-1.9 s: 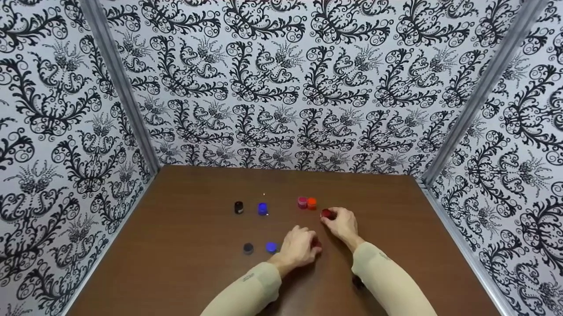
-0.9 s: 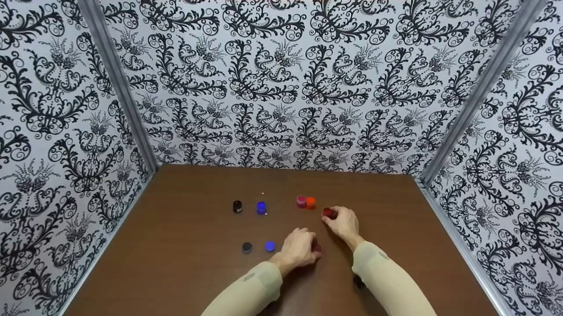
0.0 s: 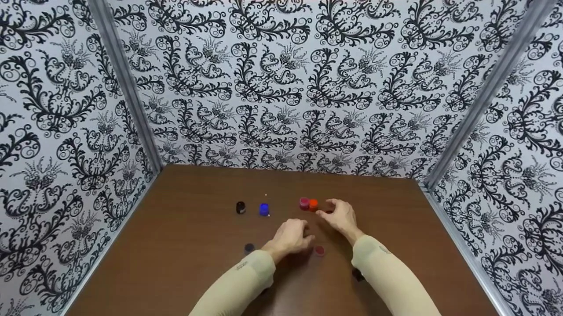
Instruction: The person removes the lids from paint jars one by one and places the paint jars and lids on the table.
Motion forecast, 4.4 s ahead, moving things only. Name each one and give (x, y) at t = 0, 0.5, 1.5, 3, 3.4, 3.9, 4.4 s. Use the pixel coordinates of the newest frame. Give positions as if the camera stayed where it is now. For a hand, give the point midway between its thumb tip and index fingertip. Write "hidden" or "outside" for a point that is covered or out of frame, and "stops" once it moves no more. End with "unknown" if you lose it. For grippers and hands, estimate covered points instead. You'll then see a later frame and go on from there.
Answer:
left hand: (312, 237) (309, 233) (308, 234) (310, 226) (306, 214) (309, 205) (315, 211)
right hand: (324, 209) (319, 209) (314, 208) (316, 199) (313, 200) (312, 208) (310, 217)

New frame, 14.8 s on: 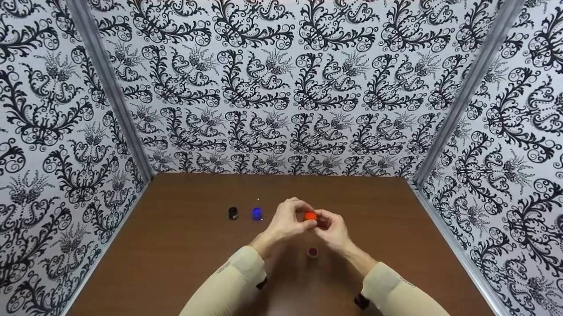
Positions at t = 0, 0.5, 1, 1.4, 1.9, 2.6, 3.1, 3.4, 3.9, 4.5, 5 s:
orange paint jar: (311, 219) (312, 217) (313, 217) (314, 216) (315, 215) (323, 211) (333, 207) (338, 209) (342, 211) (344, 214) (343, 217)
orange lid: (311, 216) (310, 214) (312, 214) (313, 213) (313, 211) (312, 210) (314, 216) (318, 222) (325, 234) (336, 250) (339, 256)
left hand: (317, 220) (317, 219) (315, 214) (316, 217) (318, 217) (316, 214) (319, 220) (323, 227) (328, 240) (337, 252) (338, 261)
right hand: (309, 223) (311, 222) (312, 222) (311, 223) (312, 222) (322, 215) (332, 212) (337, 214) (342, 216) (344, 218) (344, 222)

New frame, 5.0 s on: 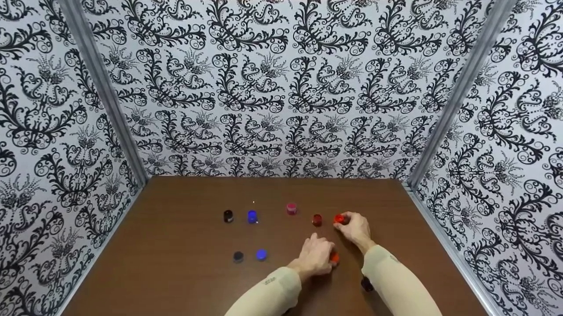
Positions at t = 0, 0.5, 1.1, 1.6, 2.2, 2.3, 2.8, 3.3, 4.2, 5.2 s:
left hand: (333, 263) (331, 265) (330, 260) (321, 250) (302, 241) (298, 240) (286, 238) stops
right hand: (339, 224) (339, 223) (336, 215) (327, 209) (314, 209) (311, 209) (302, 210) (295, 210) (293, 213) (296, 208)

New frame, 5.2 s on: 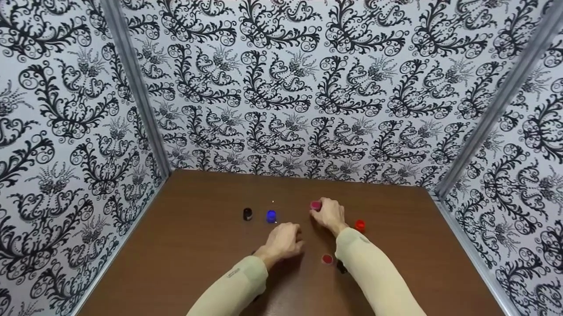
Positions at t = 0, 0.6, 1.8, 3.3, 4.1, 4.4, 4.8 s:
pink paint jar: (316, 207) (314, 203) (316, 219) (312, 221) (313, 224) (313, 223) (314, 212)
pink lid: (316, 205) (314, 200) (316, 216) (311, 218) (313, 221) (312, 221) (312, 209)
left hand: (303, 241) (302, 233) (314, 218) (316, 224) (318, 225) (317, 224) (317, 214)
right hand: (317, 211) (314, 207) (316, 224) (310, 226) (309, 230) (310, 229) (312, 217)

